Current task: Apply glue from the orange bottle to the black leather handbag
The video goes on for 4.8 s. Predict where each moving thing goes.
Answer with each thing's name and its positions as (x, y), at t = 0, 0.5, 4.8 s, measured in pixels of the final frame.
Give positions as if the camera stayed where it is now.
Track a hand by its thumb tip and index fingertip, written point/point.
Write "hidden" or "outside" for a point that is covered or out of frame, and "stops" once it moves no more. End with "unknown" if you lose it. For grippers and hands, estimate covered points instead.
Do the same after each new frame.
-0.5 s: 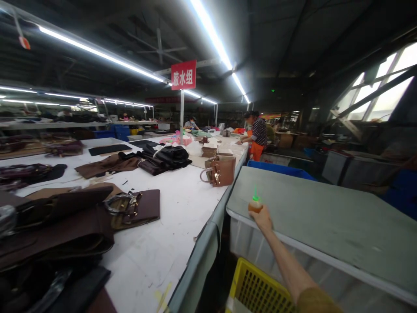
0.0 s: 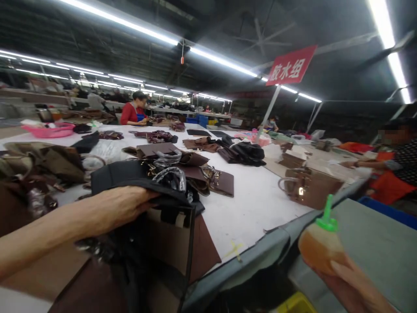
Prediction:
black leather handbag: hidden (113, 274) (100, 289)
orange glue bottle with green nozzle: (322, 247) (261, 247) (230, 226)
right hand: (328, 252)/(316, 236) (266, 246)/(260, 226) (227, 230)/(234, 208)

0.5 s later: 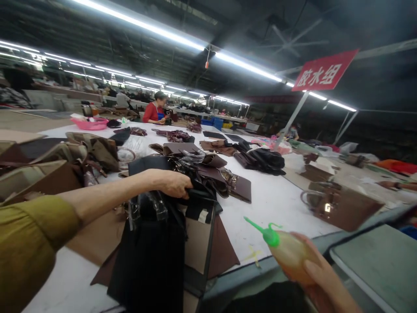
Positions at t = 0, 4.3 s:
black leather handbag: (158, 252) (147, 262)
orange glue bottle with green nozzle: (292, 255) (261, 229)
left hand: (185, 198)/(185, 200) (179, 206)/(179, 207)
right hand: (300, 254)/(289, 234) (259, 232)/(265, 213)

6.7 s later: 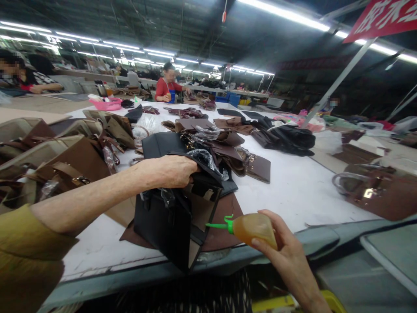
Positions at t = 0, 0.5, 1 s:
orange glue bottle with green nozzle: (254, 230) (266, 217) (248, 239)
right hand: (254, 234)/(260, 213) (265, 220)/(274, 203) (246, 245)/(252, 223)

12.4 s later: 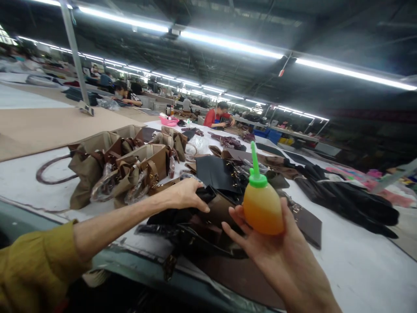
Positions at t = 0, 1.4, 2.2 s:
black leather handbag: (199, 230) hidden (177, 251)
orange glue bottle with green nozzle: (263, 207) hidden (199, 196)
left hand: (207, 212)/(202, 204) (171, 235)/(171, 233) (145, 212)/(143, 218)

